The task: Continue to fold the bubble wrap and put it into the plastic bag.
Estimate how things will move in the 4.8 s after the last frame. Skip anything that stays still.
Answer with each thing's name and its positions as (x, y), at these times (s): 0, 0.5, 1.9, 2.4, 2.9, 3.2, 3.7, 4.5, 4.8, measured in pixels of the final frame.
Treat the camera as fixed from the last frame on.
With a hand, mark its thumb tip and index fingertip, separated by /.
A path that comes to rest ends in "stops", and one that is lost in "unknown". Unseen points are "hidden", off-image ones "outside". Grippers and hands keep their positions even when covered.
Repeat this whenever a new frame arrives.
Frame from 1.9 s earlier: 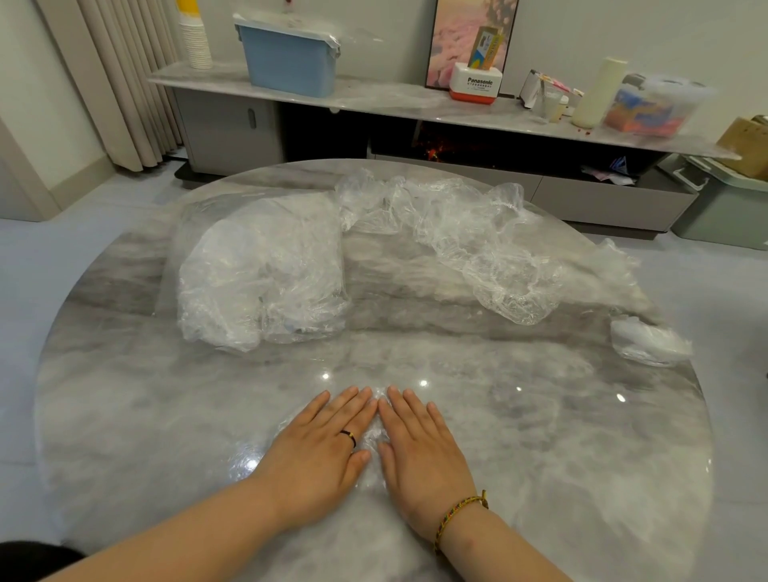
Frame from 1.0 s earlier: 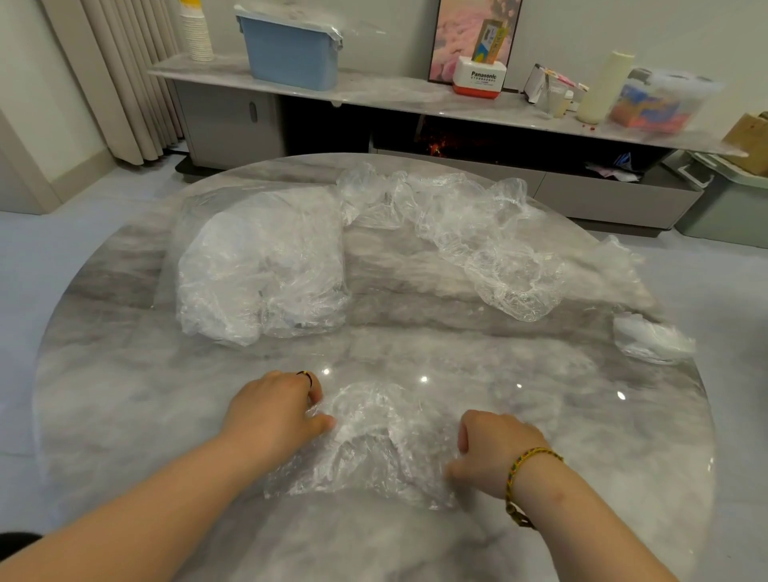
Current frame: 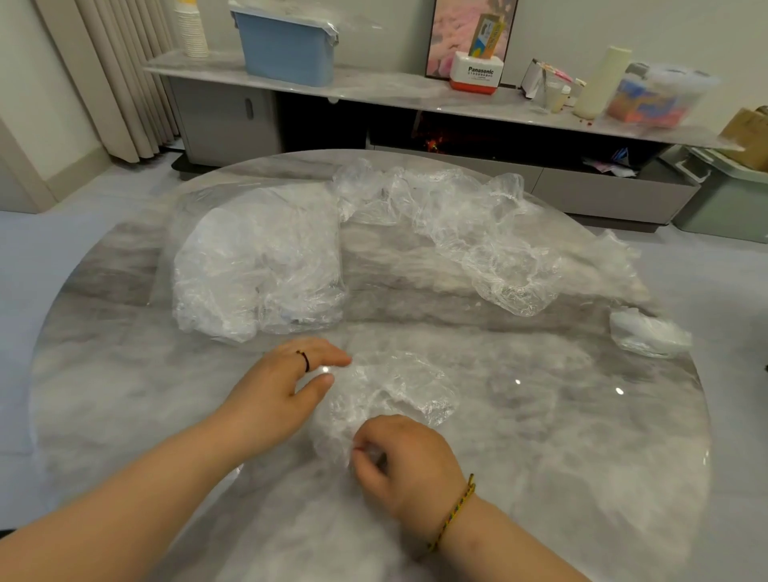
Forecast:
clear plastic wrap piece: (379, 404) (372, 428) (387, 414) (375, 427) (369, 406) (368, 404) (372, 418) (359, 420) (367, 417)
left hand: (343, 363)/(361, 360) (367, 440)/(360, 411) (369, 437)/(372, 352) (351, 461)/(387, 428) (350, 439)/(365, 419) (344, 403)/(345, 348) (326, 430)/(351, 398) (367, 419)/(362, 355) (356, 422)/(341, 407)
right hand: (351, 455)/(350, 461) (405, 367)/(396, 397) (392, 409)/(405, 363) (384, 436)/(387, 371) (373, 430)/(394, 455) (394, 400)/(399, 415) (411, 400)/(393, 341) (364, 420)/(363, 416) (377, 415)/(385, 378)

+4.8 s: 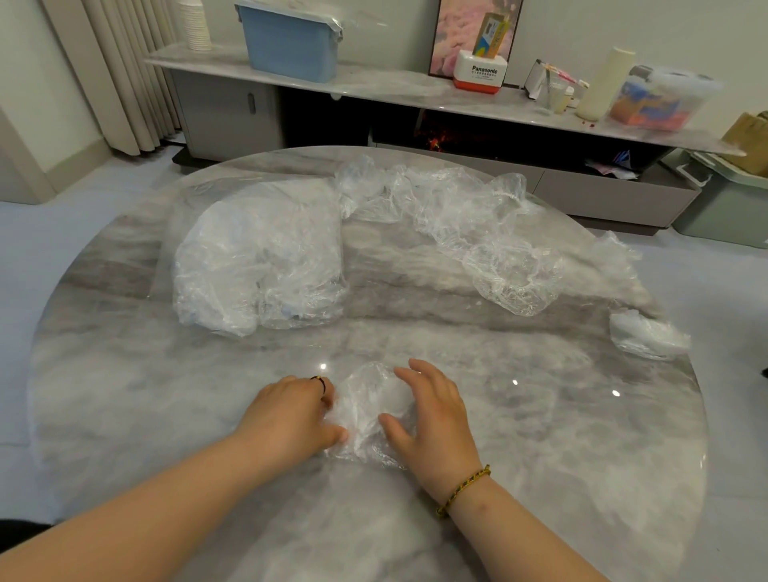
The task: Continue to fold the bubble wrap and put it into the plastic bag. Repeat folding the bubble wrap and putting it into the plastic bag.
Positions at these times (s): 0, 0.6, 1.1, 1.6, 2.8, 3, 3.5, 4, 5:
large clear plastic bag: (256, 254) (256, 254) (256, 254) (239, 244) (245, 243) (259, 258) stops
clear plastic wrap piece: (366, 414) (367, 444) (388, 410) (255, 286) hidden hidden hidden hidden hidden
folded whitish plastic wrap wad: (649, 334) (649, 334) (649, 334) (649, 334) (649, 334) (649, 334) (649, 334) (628, 329) (470, 351)
left hand: (355, 418)/(341, 403) (350, 420)/(359, 406) (245, 283)/(247, 262) (181, 254)/(165, 199) (169, 276)/(183, 232) (222, 292)/(257, 296) (341, 362)/(328, 375) (348, 356)/(338, 349) (302, 375)/(346, 338)
right hand: (376, 412)/(385, 375) (361, 439)/(360, 414) (379, 399)/(382, 401) (259, 268)/(261, 272) (254, 252)/(274, 228) (350, 323)/(336, 296) (549, 328)/(566, 301) (613, 323)/(613, 332) (462, 359)/(459, 364)

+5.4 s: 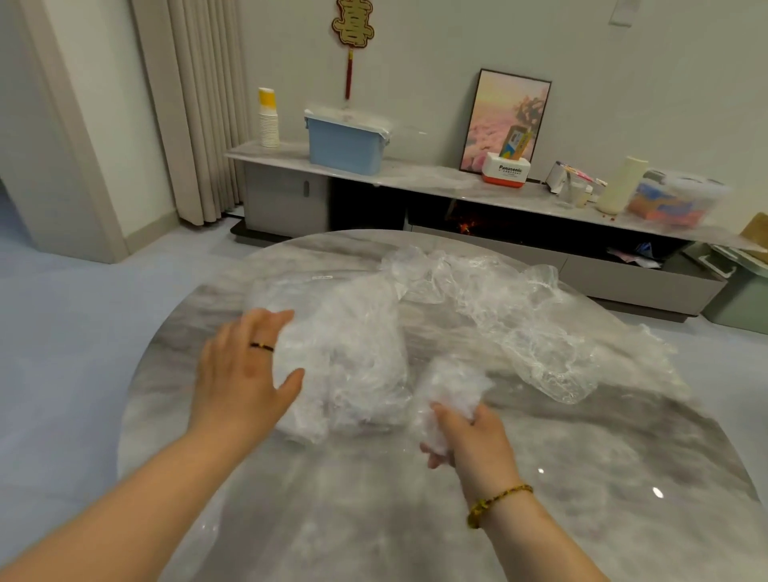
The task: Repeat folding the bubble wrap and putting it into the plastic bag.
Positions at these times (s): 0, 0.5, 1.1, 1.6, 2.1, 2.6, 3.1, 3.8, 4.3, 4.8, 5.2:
folded whitish plastic wrap wad: (449, 396) (331, 322) (376, 304) hidden hidden hidden hidden hidden hidden hidden hidden
clear plastic wrap with round rim: (553, 362) (553, 362) (553, 362) (553, 362) (553, 362) (553, 362) (553, 362) (553, 362) (553, 362) (547, 356) (532, 429)
left hand: (295, 384)/(285, 327) (256, 364)/(275, 337) (264, 368)/(287, 338) (272, 368)/(284, 340) (269, 366)/(287, 341) (273, 368)/(276, 331) (311, 500)/(327, 488) (343, 450)/(337, 467) (413, 439)/(402, 452) (452, 459)/(436, 472) (450, 480)/(451, 460)
right hand: (426, 406)/(429, 403) (331, 307)/(331, 313) (376, 297)/(386, 314) (367, 327)/(387, 320) (366, 359)/(355, 325) (384, 397)/(361, 400) (372, 425)/(375, 397) (389, 382)/(375, 365) (504, 381)/(497, 368) (573, 388)/(559, 383) (525, 509)/(526, 501)

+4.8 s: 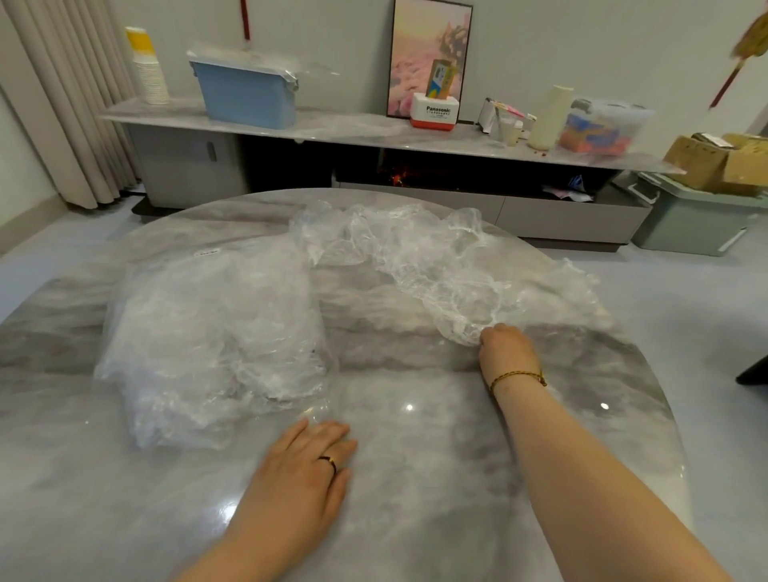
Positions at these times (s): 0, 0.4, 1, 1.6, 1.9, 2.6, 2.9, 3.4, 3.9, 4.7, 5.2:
clear plastic wrap with round rim: (470, 306) (445, 392) (377, 499) (357, 496) (356, 507) (368, 523) (370, 524) (384, 529) (371, 555) (356, 518) (369, 518)
left hand: (349, 444)/(347, 455) (338, 473)/(349, 445) (296, 508)/(311, 519) (322, 512)/(319, 433) (297, 487)/(303, 439) (357, 533)/(339, 536) (357, 536)/(343, 545) (335, 486)/(335, 440) (328, 564)/(339, 563) outside/(338, 546) (338, 505)/(335, 433)
right hand: (496, 336)/(485, 332) (440, 479)/(440, 471) outside/(369, 535) (410, 463)/(413, 493) (410, 468)/(411, 482) (379, 482)/(381, 503) (368, 490)/(389, 481) (449, 509)/(466, 491) (413, 444)/(413, 430) (397, 507)/(402, 533) (418, 466)/(406, 466)

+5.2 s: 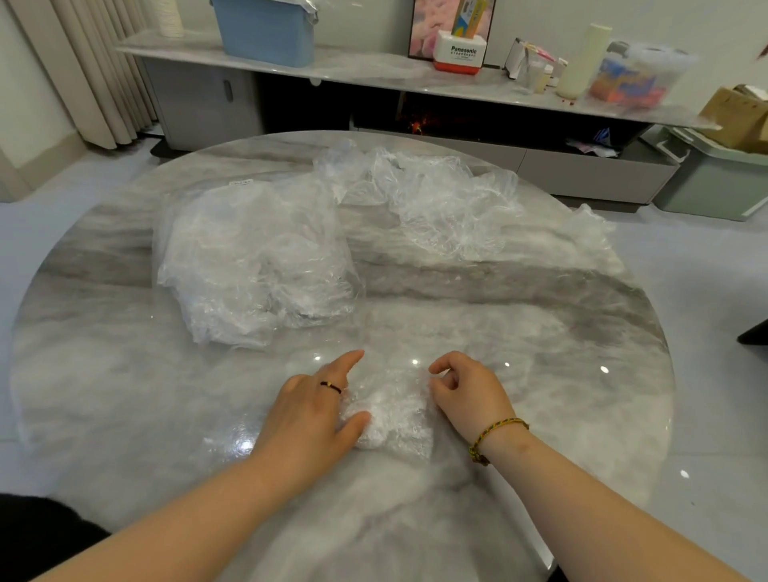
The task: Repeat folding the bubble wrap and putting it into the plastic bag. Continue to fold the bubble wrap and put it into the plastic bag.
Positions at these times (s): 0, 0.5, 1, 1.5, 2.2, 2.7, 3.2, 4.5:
large clear plastic bag: (254, 258) (254, 258) (254, 258) (254, 258) (247, 254) (232, 245) (216, 248) (239, 248)
clear plastic wrap with round rim: (392, 408) (391, 414) (399, 413) (389, 413) (270, 298) (243, 258) (206, 193) hidden
left hand: (367, 395)/(364, 340) (383, 412)/(372, 419) (380, 419)/(370, 431) (295, 323)/(292, 314) (157, 251)/(156, 225) (166, 231)/(180, 223) (158, 224)/(171, 182) (173, 241)/(147, 190)
right hand: (434, 373)/(425, 372) (400, 389)/(392, 339) (394, 395)/(401, 337) (406, 398)/(419, 403) (279, 300)/(269, 288) (237, 239)/(238, 229) (200, 181)/(206, 188) (216, 263)/(205, 246)

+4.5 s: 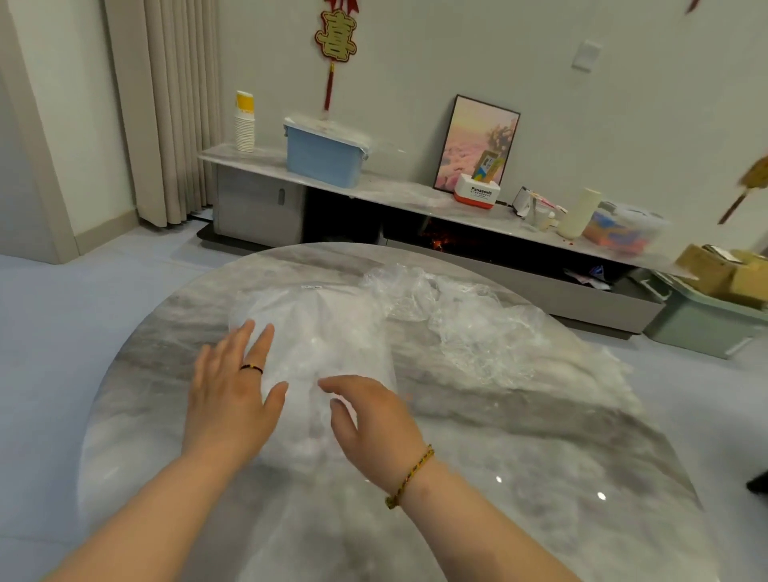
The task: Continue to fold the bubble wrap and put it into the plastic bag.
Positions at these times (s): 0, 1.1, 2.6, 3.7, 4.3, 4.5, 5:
small crumpled clear plastic wrap: (608, 374) (607, 375) (412, 491) (423, 513) (433, 546) (429, 534) (423, 500)
left hand: (282, 362)/(268, 314) (445, 428)/(416, 432) (391, 462)/(386, 447) (393, 460)/(402, 412) (418, 580)/(444, 499) (441, 550)/(434, 535) (398, 480)/(406, 494)
right hand: (327, 391)/(312, 370) (614, 394)/(624, 385) (459, 482)/(464, 454) (453, 494)/(465, 432) (438, 533)/(427, 523) (448, 568)/(421, 496) (442, 493)/(446, 481)

